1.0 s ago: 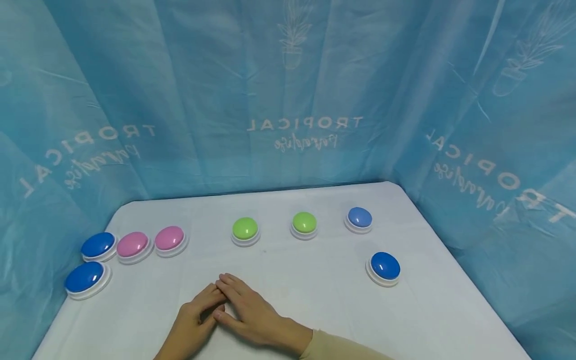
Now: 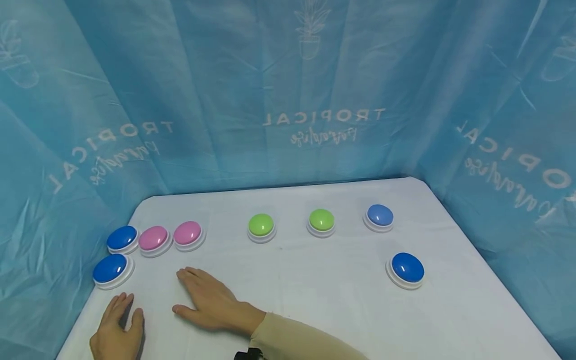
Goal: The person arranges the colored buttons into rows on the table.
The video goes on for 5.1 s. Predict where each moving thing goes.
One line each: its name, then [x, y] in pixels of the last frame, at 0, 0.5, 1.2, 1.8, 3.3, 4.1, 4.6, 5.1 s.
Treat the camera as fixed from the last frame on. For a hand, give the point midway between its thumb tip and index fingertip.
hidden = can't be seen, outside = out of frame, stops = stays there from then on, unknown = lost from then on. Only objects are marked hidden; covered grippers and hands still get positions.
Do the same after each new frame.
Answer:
dark blue button with white base: [112, 270] [112, 270] [113, 270] [115, 275] [234, 279] [296, 275] [326, 275] [339, 271]
left hand: [133, 304] [107, 294] [105, 285] [104, 292] [225, 300] [285, 297] [312, 301] [323, 297]
right hand: [176, 290] [151, 280] [132, 282] [131, 286] [251, 297] [313, 287] [336, 276] [347, 275]

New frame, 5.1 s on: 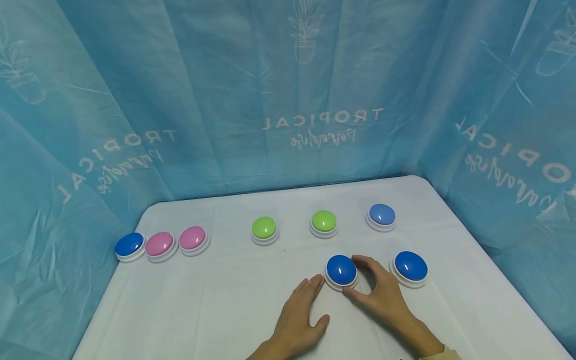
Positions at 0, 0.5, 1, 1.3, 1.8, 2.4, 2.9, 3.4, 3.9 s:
left hand: [325, 297] [325, 297] [324, 296] [324, 296] [321, 297] [299, 310] [250, 309] [194, 291] [158, 281]
right hand: [349, 275] [349, 274] [348, 274] [348, 274] [339, 271] [284, 308] [236, 310] [203, 300] [175, 283]

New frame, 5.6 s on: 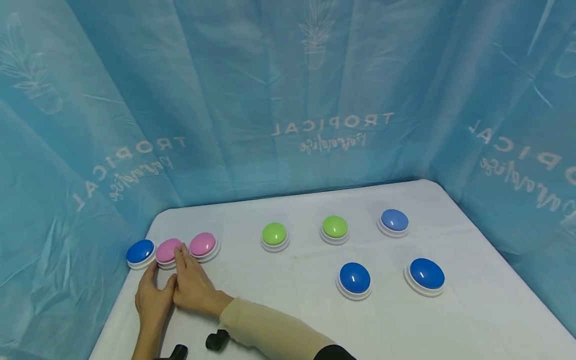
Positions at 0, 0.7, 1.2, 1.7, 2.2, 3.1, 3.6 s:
pink button with white base: [169, 252] [169, 253] [169, 260] [174, 274] [200, 281] [257, 281] [277, 280]
left hand: [163, 270] [161, 270] [162, 275] [166, 292] [193, 297] [249, 298] [267, 299]
right hand: [176, 264] [175, 268] [176, 277] [181, 292] [207, 302] [266, 306] [290, 298]

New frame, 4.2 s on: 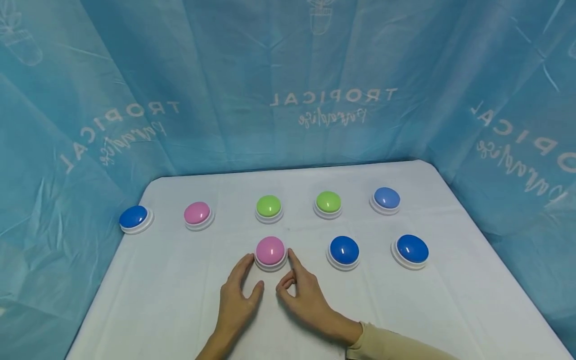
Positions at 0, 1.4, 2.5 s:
left hand: [257, 269] [225, 277] [132, 256]
right hand: [285, 268] [229, 301] [159, 263]

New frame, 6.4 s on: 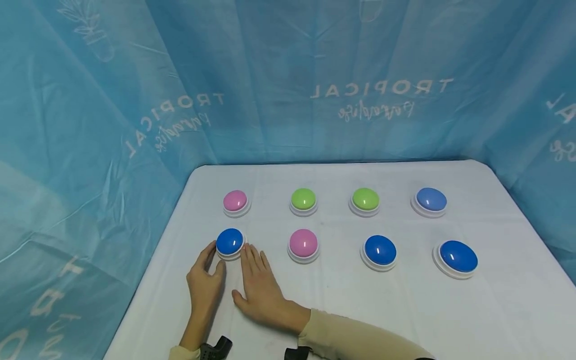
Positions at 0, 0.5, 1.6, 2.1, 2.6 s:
left hand: [219, 252] [218, 251] [280, 258] [290, 247] [290, 251]
right hand: [239, 269] [237, 273] [306, 285] [318, 256] [316, 260]

